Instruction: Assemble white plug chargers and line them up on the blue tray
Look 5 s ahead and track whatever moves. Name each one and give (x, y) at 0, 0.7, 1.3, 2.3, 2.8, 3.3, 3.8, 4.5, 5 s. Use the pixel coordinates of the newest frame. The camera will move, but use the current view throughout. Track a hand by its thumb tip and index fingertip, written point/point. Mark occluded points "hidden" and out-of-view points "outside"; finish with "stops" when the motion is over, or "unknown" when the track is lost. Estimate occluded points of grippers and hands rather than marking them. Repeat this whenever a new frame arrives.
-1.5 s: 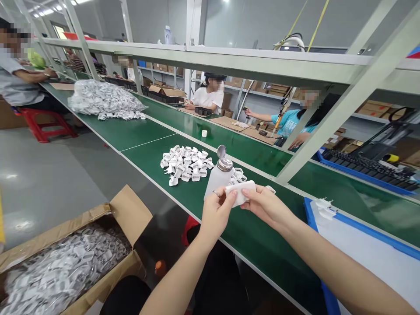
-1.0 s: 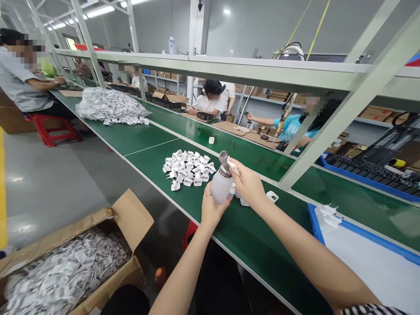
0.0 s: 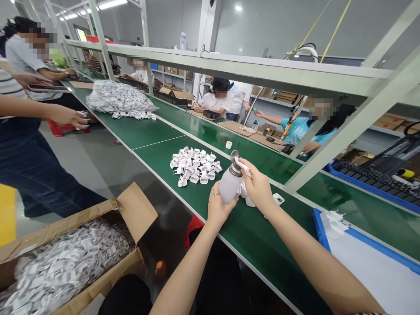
folded white wiping cloth: (243, 167) (242, 167) (242, 168) (240, 169) (243, 172) (272, 164) (275, 172) (264, 164) (247, 151)
white charger housing with circuit board: (228, 144) (228, 144) (228, 144) (228, 144) (228, 144) (267, 162) (273, 172) (256, 181) (259, 183)
right hand: (243, 171)/(236, 159) (243, 172)/(235, 159) (243, 173)/(235, 159) (244, 173)/(235, 160) (247, 174)/(236, 166) (268, 157)/(266, 159) (274, 169)/(277, 169) (255, 179)/(257, 184) (245, 152)/(238, 151)

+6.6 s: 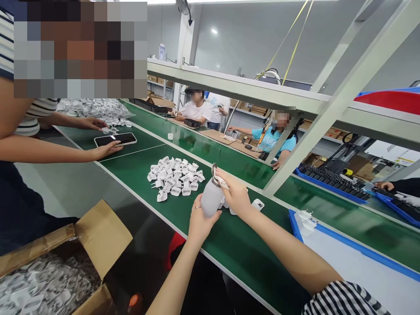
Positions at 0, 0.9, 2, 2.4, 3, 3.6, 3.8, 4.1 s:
folded white wiping cloth: (221, 182) (223, 182) (224, 182) (224, 182) (224, 182) (224, 182) (226, 173) (236, 180)
right hand: (224, 181)/(213, 172) (225, 183)/(214, 173) (225, 181)/(215, 172) (225, 182)/(215, 172) (224, 182)/(214, 172) (224, 182)/(214, 173) (230, 173)/(223, 169) (238, 174)/(235, 174)

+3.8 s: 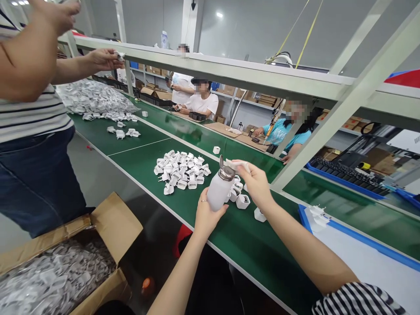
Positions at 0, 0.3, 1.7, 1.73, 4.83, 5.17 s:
folded white wiping cloth: (234, 165) (244, 173) (258, 216) (263, 216) (251, 232) (251, 232)
right hand: (238, 165)/(231, 162) (246, 167)/(242, 167) (255, 216)/(251, 209) (259, 215)/(255, 207) (140, 304)/(128, 289) unknown

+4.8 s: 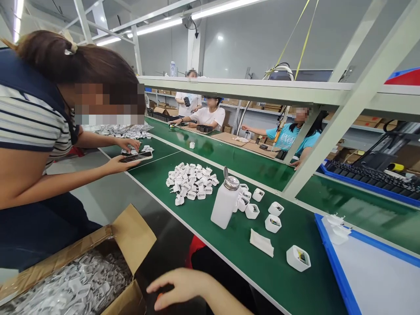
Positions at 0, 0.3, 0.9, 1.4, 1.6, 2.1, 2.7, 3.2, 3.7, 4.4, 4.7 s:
white two-pin plug cap: (179, 200) (179, 200) (179, 200) (179, 200) (178, 201) (189, 228) (200, 264) (208, 277) (204, 275) (203, 267) (204, 265)

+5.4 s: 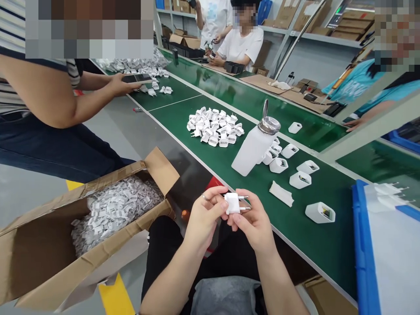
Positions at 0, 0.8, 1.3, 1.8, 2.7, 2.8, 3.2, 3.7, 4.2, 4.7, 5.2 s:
white two-pin plug cap: (233, 203) outside hidden hidden (377, 191) (383, 199) (351, 209) (341, 214) (336, 222) (337, 215) (334, 213)
white charger housing with circuit board: (320, 213) (320, 213) (320, 213) (320, 213) (321, 217) (320, 218) (306, 227) (304, 224) stops
white charger housing with circuit board: (295, 128) (295, 128) (340, 130) (336, 152) (327, 194) stops
left hand: (229, 201)/(228, 191) (269, 193)/(275, 191) unknown
right hand: (234, 213)/(236, 191) outside (342, 135)/(345, 132) unknown

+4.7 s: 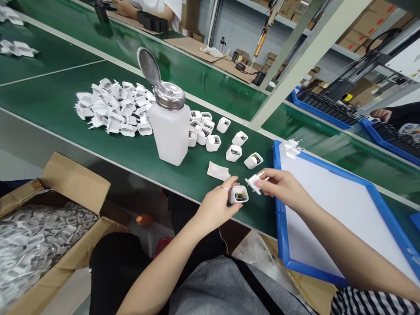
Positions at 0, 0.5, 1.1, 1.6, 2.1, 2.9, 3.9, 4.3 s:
white two-pin plug cap: (255, 182) (253, 181) (241, 193) (239, 193) (240, 192) (240, 191) (240, 196) (241, 196)
left hand: (239, 203)/(239, 177) (241, 204)/(239, 178) (243, 202)/(241, 186) (244, 205)/(234, 175) (243, 205)/(236, 176) (241, 203)/(239, 184) stops
right hand: (252, 182)/(258, 188) (252, 184)/(254, 181) (243, 196)/(240, 190) (241, 196)/(238, 191) (244, 195)/(243, 193) (243, 196)/(240, 186) (244, 199)/(249, 197) (244, 199)/(250, 197)

